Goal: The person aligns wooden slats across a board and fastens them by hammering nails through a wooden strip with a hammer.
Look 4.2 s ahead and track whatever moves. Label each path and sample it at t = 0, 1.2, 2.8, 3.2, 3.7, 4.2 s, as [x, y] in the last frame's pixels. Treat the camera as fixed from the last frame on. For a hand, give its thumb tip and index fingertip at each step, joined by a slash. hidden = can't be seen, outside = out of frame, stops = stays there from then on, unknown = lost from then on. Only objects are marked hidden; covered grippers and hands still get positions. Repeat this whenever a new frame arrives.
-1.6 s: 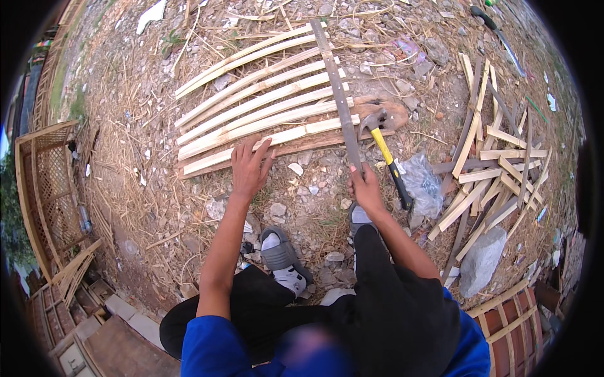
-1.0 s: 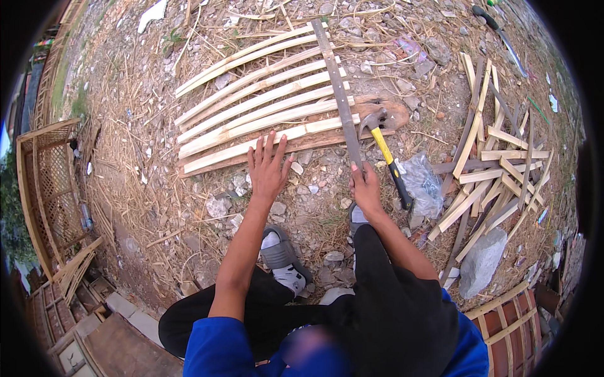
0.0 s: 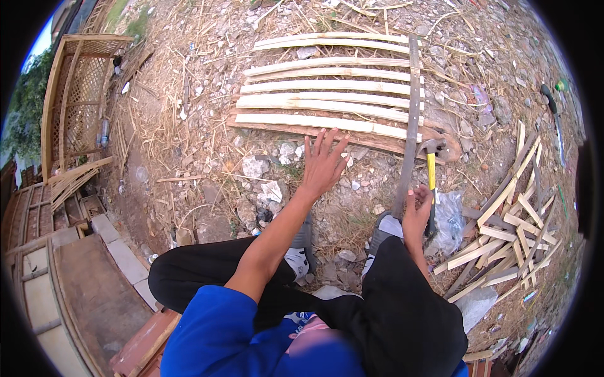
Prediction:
left hand: [344, 163]/[344, 143] outside outside outside/[255, 369] stops

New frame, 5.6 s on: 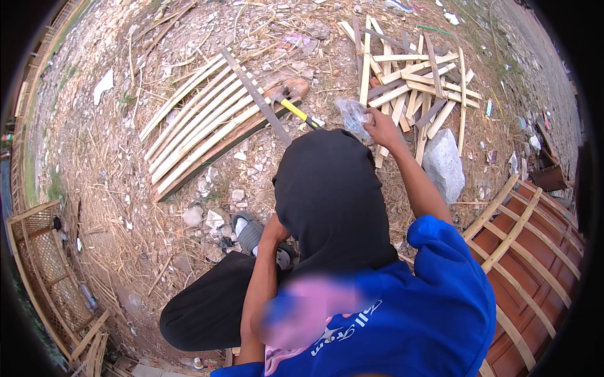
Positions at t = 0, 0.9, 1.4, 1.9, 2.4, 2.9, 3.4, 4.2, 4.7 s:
clear plastic bag of nails: [354, 118] [370, 104] [370, 107] [372, 106] [354, 125] stops
small metal nail: hidden hidden hidden [371, 100] [293, 63] [141, 276] [144, 249] [192, 103] [194, 71]
left hand: [297, 219]/[294, 208] [317, 206]/[314, 198] [316, 207]/[313, 199] [314, 202]/[312, 193] [271, 232]/[269, 217] [170, 279]/[134, 272] [155, 247]/[143, 236] [192, 104]/[189, 103] [196, 73]/[195, 70]
right hand: [363, 125]/[365, 112] [376, 114]/[380, 109] [377, 113]/[377, 106] [376, 103]/[377, 101] [297, 66]/[290, 50] [139, 281]/[128, 256] [135, 252]/[135, 231] [244, 100]/[245, 85] [238, 89]/[234, 72]

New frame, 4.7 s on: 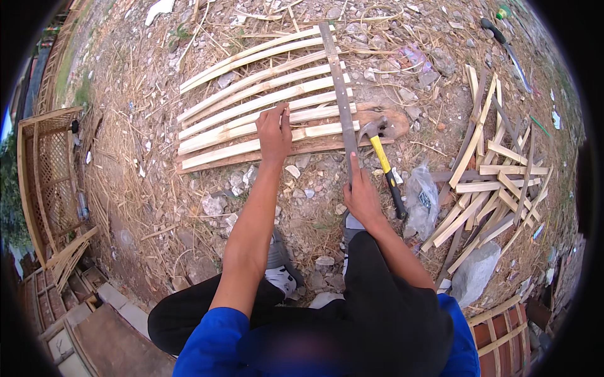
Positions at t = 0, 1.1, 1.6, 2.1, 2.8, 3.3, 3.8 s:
small metal nail: [285, 110] [221, 135] [220, 137] hidden hidden hidden [287, 126]
left hand: [288, 116]/[288, 109] [223, 139]/[221, 134] [223, 137]/[221, 133] [232, 134]/[231, 130] [215, 138]/[214, 136] [217, 137]/[214, 134] [285, 128]/[282, 124]
right hand: [349, 187]/[356, 154] [283, 207]/[283, 173] [286, 208]/[287, 174] [296, 203]/[298, 169] [297, 204]/[300, 170] [301, 201]/[303, 167] [321, 187]/[325, 153]

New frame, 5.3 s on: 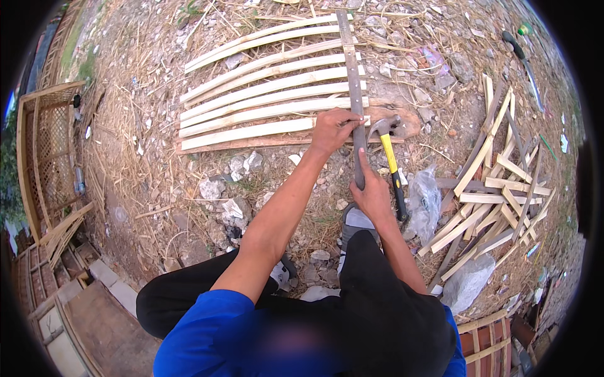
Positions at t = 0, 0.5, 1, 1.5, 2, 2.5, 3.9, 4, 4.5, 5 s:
small metal nail: [361, 119] [360, 118] [357, 118] [352, 118] [346, 118] [347, 119] [350, 118] [355, 118] [351, 116] [349, 120]
left hand: [360, 122]/[359, 117] [358, 121]/[357, 117] [355, 120]/[354, 116] [351, 122]/[349, 117] stops
right hand: [355, 182]/[364, 147] [353, 182]/[366, 149] [385, 165]/[395, 150] [374, 159]/[379, 149] [372, 161]/[378, 148] [370, 161]/[375, 150] [374, 158]/[379, 147] [377, 159]/[383, 147] [374, 158]/[379, 145] [367, 163]/[374, 148]

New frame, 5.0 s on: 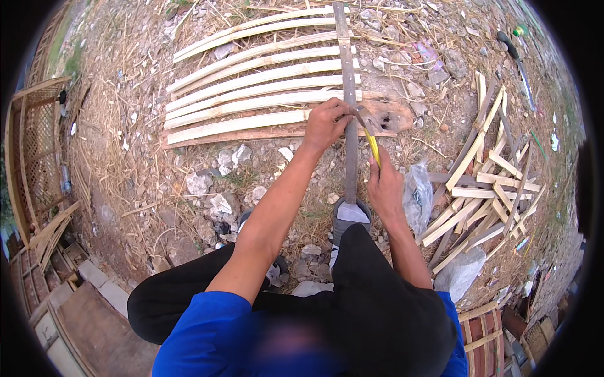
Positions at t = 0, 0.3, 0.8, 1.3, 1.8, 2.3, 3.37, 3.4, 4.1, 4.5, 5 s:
yellow and black claw hammer: [377, 154] [379, 153] [372, 153] [381, 150] [385, 149] [382, 154] [377, 150] [377, 148] [364, 158] [370, 155] [385, 164]
panel of pale wooden slats with dark cross strip: [267, 75] [267, 75] [267, 75] [267, 75] [267, 75] [267, 75] [267, 75] [267, 75] [267, 75] [267, 75] [290, 80]
left hand: [351, 116]/[351, 112] [351, 117]/[351, 112] [351, 115]/[350, 111] [353, 115]/[352, 110] [351, 111]/[349, 107] [350, 130]/[350, 106] [323, 122]/[322, 110] [322, 122]/[322, 110] [342, 142]/[327, 100] [323, 129]/[316, 101] [338, 129]/[340, 115]
right hand: [374, 159]/[381, 144] [375, 161]/[380, 148] [371, 160]/[378, 146] [376, 157]/[382, 143] [377, 155]/[385, 140] [378, 160]/[384, 148] [371, 156]/[377, 143] [370, 156]/[376, 142] [360, 164]/[366, 150] [365, 161]/[369, 152] [369, 171]/[387, 167]

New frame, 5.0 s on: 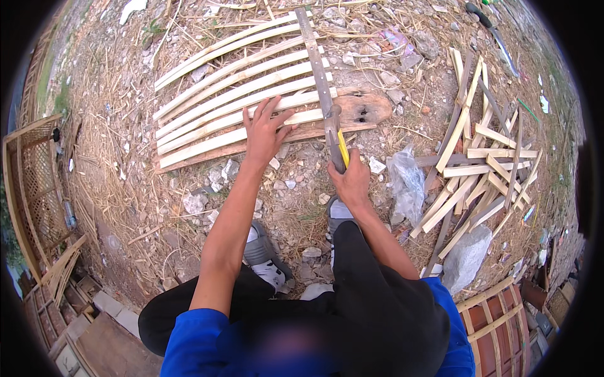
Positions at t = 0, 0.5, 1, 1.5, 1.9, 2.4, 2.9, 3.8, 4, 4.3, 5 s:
yellow and black claw hammer: [344, 153] [384, 154] [387, 153] [377, 152] [383, 148] [381, 149] [373, 159] [379, 161] stops
panel of pale wooden slats with dark cross strip: [247, 89] [280, 84] [283, 82] [271, 90] [269, 96] [271, 97] [269, 100] [277, 98] stops
left hand: [293, 126]/[293, 112] [331, 123]/[330, 110] [333, 122]/[333, 108] [322, 124]/[321, 112] [315, 123]/[313, 112] [315, 128]/[315, 116] [317, 132]/[316, 120] [326, 130]/[325, 117] stops
right hand: [329, 162]/[348, 155] [370, 156]/[382, 143] [372, 155]/[384, 143] [361, 155]/[373, 143] [366, 149]/[375, 136] [366, 148]/[374, 137] [360, 158]/[367, 148] [366, 159]/[373, 150] stops

